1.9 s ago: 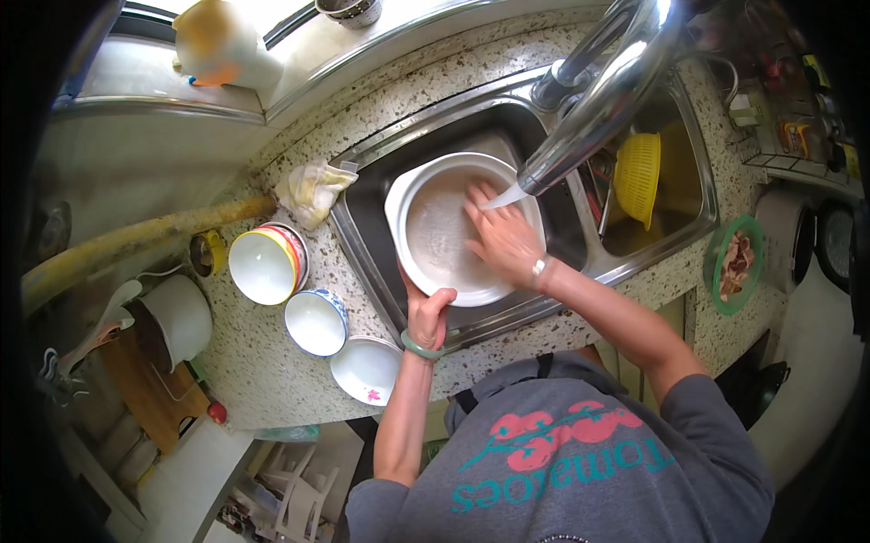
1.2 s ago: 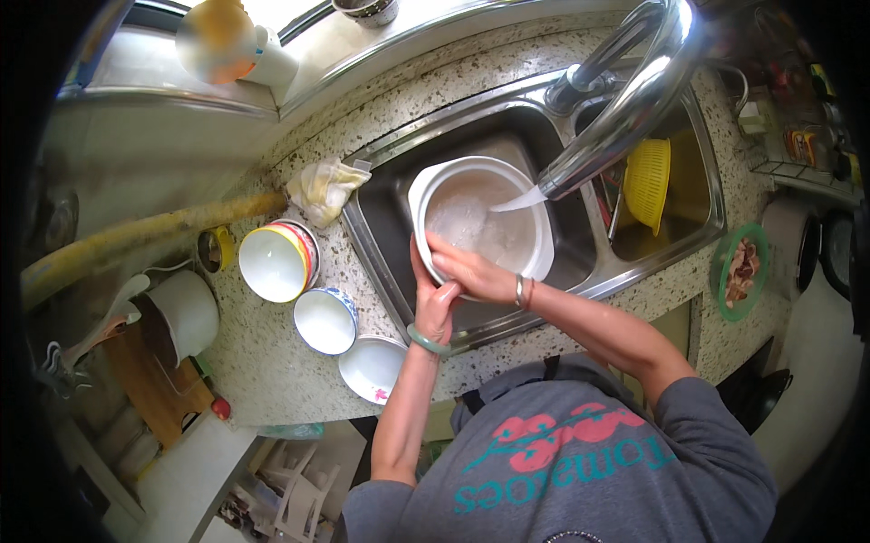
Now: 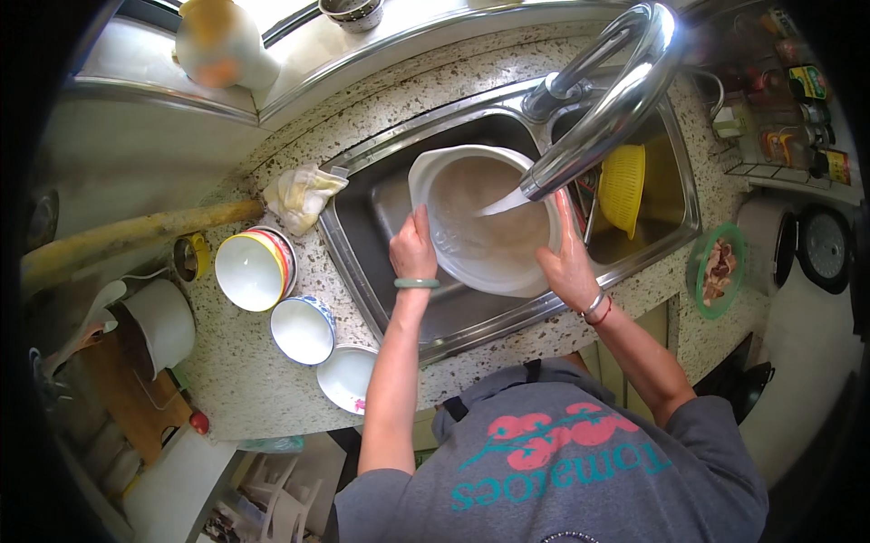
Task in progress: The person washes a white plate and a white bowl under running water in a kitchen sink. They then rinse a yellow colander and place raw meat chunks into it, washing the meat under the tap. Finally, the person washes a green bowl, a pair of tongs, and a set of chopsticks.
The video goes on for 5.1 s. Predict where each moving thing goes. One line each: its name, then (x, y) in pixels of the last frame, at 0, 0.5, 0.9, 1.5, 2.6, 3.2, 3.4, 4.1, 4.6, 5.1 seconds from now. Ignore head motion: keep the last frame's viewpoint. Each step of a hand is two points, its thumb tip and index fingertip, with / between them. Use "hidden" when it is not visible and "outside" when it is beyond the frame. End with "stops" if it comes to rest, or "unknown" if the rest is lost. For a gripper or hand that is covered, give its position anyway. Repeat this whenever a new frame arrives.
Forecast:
white ceramic pot: (485, 220) (486, 222) (490, 222) (474, 226) (418, 235) (462, 219) (481, 231) (458, 248) (419, 223) (414, 245)
left hand: (421, 209)/(424, 222) (427, 216)/(424, 228) (451, 252)/(454, 258) (434, 257)/(420, 223) (427, 302)/(355, 245) (428, 253)/(426, 243) (435, 232)/(448, 240) (426, 287)/(412, 252) (404, 279)/(361, 219) (421, 233)/(375, 204)
right hand: (547, 246)/(559, 182) (534, 250)/(559, 196) (532, 255)/(559, 208) (519, 246)/(510, 236) (461, 214)/(459, 218) (513, 209)/(503, 179) (528, 237)/(522, 193) (503, 238)/(496, 228) (453, 197)/(450, 190) (441, 274)/(428, 262)

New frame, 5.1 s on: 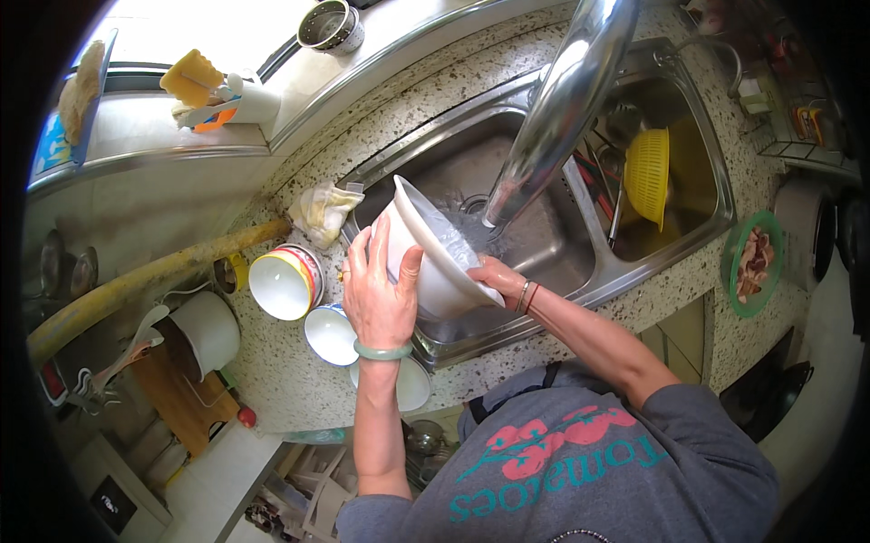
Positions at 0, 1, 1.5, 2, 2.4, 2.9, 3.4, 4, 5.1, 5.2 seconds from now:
white ceramic pot: (430, 254) (488, 221) (450, 277) (454, 308) (394, 316) (272, 372) (295, 352) (284, 368) stops
yellow plastic colander: (647, 176) (647, 176) (647, 176) (647, 176) (647, 176) (647, 176) (647, 176) (647, 176) (496, 228) (496, 225)
left hand: (422, 249)/(383, 221) (443, 243)/(428, 218) (466, 254)/(404, 216) (465, 297)/(401, 263) (372, 378)/(320, 337) (296, 410)/(273, 404) (316, 384)/(299, 381) (306, 378)/(302, 357) (418, 254)/(455, 224) (416, 251)/(452, 221)
right hand: (463, 277)/(452, 265) (543, 226)/(547, 203) (483, 298)/(477, 305) (472, 302)/(446, 309) (466, 293)/(461, 268) (277, 333)/(276, 317) (296, 320)/(296, 306) (431, 265)/(426, 275) (522, 301)/(512, 291) (522, 296)/(511, 286)

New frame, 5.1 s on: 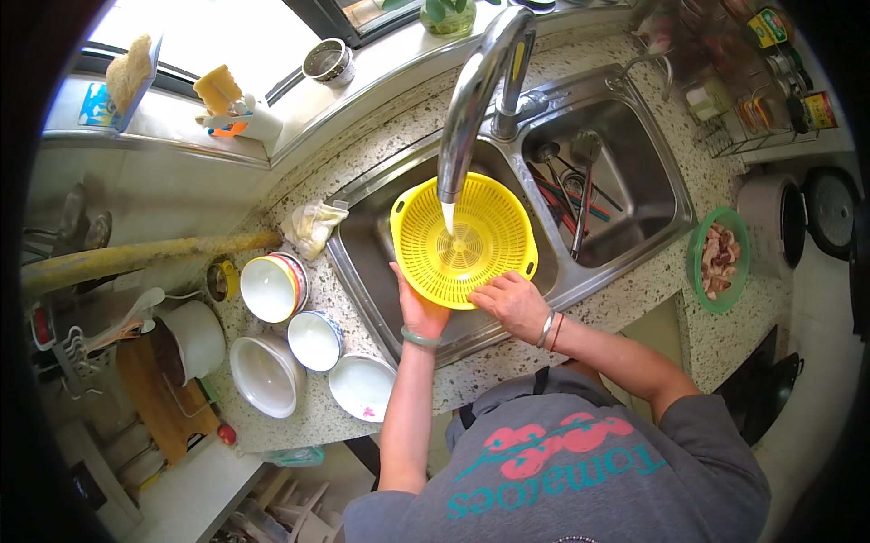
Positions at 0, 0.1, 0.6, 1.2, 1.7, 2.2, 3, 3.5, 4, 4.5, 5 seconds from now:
yellow plastic colander: (462, 240) (462, 238) (480, 234) (457, 236) (466, 236) (464, 252) (447, 226) (469, 238) (481, 249) (472, 254) (442, 292)
green plastic bowl: (718, 261) (718, 261) (718, 261) (718, 261) (718, 261) (718, 261) (718, 261) (639, 232) (531, 222) (534, 204) (542, 200)
pile of raw meat chunks: (719, 259) (719, 259) (719, 259) (719, 259) (719, 259) (719, 259) (718, 260) (640, 228) (498, 247) (473, 253) (445, 288)
left hand: (393, 264)/(427, 239) (392, 262)/(425, 238) (449, 269)/(450, 247) (430, 267)/(430, 248) (450, 256)/(455, 238) (427, 283)/(424, 254) (424, 267)/(397, 237) (449, 275)/(424, 246) (467, 280)/(440, 242) (455, 291)/(437, 264) (427, 342)/(409, 311)
right hand: (489, 307)/(479, 298) (488, 303)/(478, 294) (449, 257)/(446, 243) (436, 283)/(427, 267) (514, 268)/(513, 219) (520, 252)/(520, 236) (702, 279)/(690, 264) (645, 295)/(640, 277) (560, 265)/(588, 234) (561, 258)/(585, 226) (561, 255)/(571, 225)

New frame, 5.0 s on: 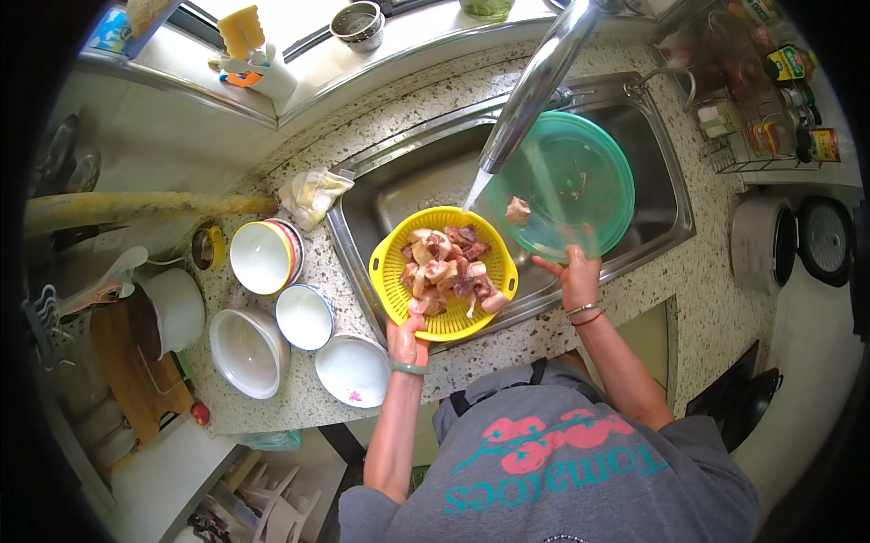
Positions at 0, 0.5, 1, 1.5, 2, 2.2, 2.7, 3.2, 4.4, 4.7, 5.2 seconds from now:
yellow plastic colander: (443, 273) (428, 255) (385, 278) (387, 274) (401, 270) (401, 268) (409, 273) (422, 277) (423, 281) (422, 274) (411, 289)
green plastic bowl: (560, 187) (510, 219) (450, 195) (474, 224) (470, 208) stops
pile of raw meat chunks: (449, 269) (435, 258) (393, 279) (393, 269) (395, 262) (393, 261) (400, 275) (405, 289) (411, 294) (405, 285) (393, 307)
large pink meat chunk: hidden hidden hidden hidden hidden hidden hidden hidden (430, 281) (419, 302) (411, 315)
left hand: (423, 324)/(405, 291) (415, 318)/(402, 288) (381, 344)/(365, 315) (388, 339)/(364, 311) (400, 333)/(377, 310) (401, 331)/(377, 309) (410, 334)/(386, 309) (422, 341)/(399, 314) (422, 340)/(400, 317) (419, 339)/(395, 309) (410, 357)/(381, 324)
right hand: (568, 245)/(579, 218) (528, 254)/(537, 232) (486, 231)/(483, 221) (505, 236)/(518, 235) (448, 247)/(449, 231) (464, 254)/(468, 246) (448, 308)/(439, 271) (451, 311)/(434, 285) (457, 287)/(449, 269) (454, 310)/(433, 297) (481, 263)/(477, 241)

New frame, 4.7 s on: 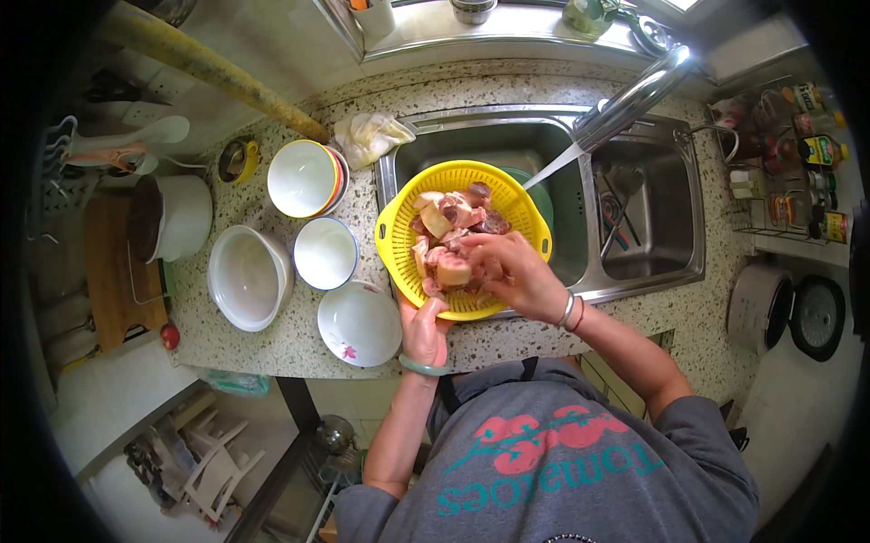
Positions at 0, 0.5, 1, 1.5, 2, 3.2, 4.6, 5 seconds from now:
yellow plastic colander: (462, 240) (452, 250) (448, 255) (461, 264) (460, 253) (460, 259) (443, 262) (441, 264)
pile of raw meat chunks: (457, 239) (450, 250) (448, 256) (452, 266) (458, 255) (457, 255) (447, 259) (445, 262)
meat chunk with pale skin: hidden (423, 226) (419, 233) (435, 237) (438, 229) (468, 247) (463, 223) (460, 233)
large pink meat chunk: (451, 267) (445, 276) (441, 284) (454, 291) (454, 282) (462, 280) (450, 288) (450, 292)
left hand: (443, 304)/(424, 269) (431, 319)/(409, 279) (426, 328)/(402, 283) (432, 332)/(414, 290) (433, 323)/(414, 280) (432, 332)/(412, 285) (412, 346)/(385, 291) (413, 351)/(380, 292)
right hand: (490, 280)/(476, 261) (528, 241)/(525, 223) (531, 247)/(533, 224) (469, 253)/(470, 223) (489, 241)/(494, 219) (491, 270)/(501, 242) (494, 243)/(497, 225) (496, 242)/(487, 218)

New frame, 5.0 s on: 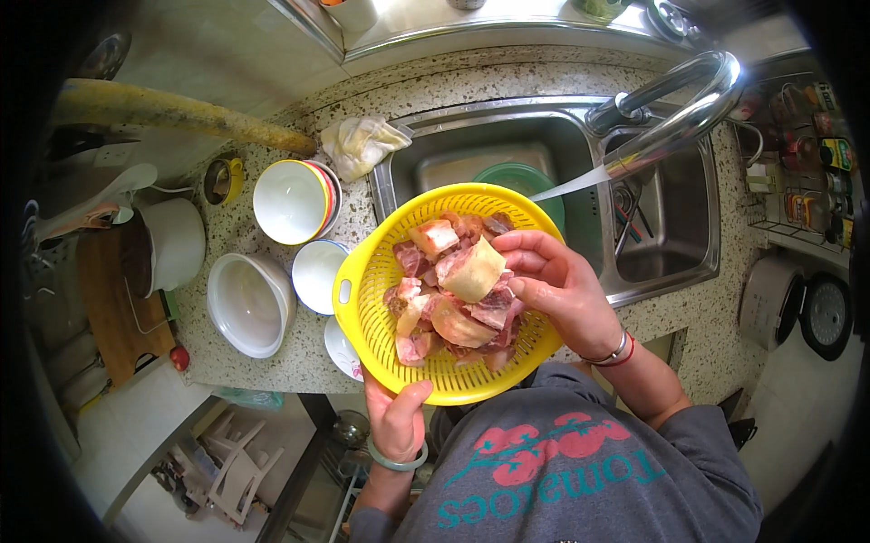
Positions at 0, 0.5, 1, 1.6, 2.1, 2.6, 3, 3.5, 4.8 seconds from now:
yellow plastic colander: (451, 293) (441, 288) (431, 288) (439, 285) (443, 285) (453, 295) (450, 299) (455, 288) hidden
pile of raw meat chunks: (455, 291) (441, 287) (430, 287) (435, 283) (446, 286) (458, 294) (456, 296) (455, 283) hidden
meat chunk with pale skin: (472, 270) (453, 241) (438, 239) (456, 235) (480, 240) (500, 252) (500, 257) (501, 242) hidden
large pink meat chunk: (462, 323) (445, 311) (438, 306) (447, 305) (486, 312) (530, 496) (527, 502) (484, 336) hidden
left hand: (427, 388)/(388, 325) (418, 378)/(380, 324) (416, 377)/(373, 324) (425, 373)/(385, 319) (424, 376)/(386, 322) (422, 402)/(386, 338) (420, 406)/(384, 340) (429, 394)/(388, 325) unknown
right hand: (512, 281)/(500, 250) (581, 192)/(564, 194) (551, 198)/(548, 194) (477, 317)/(475, 285) (502, 304)/(493, 275) (564, 524)/(614, 479) (583, 532)/(613, 488) (512, 362)/(506, 326) (520, 299)/(520, 284)

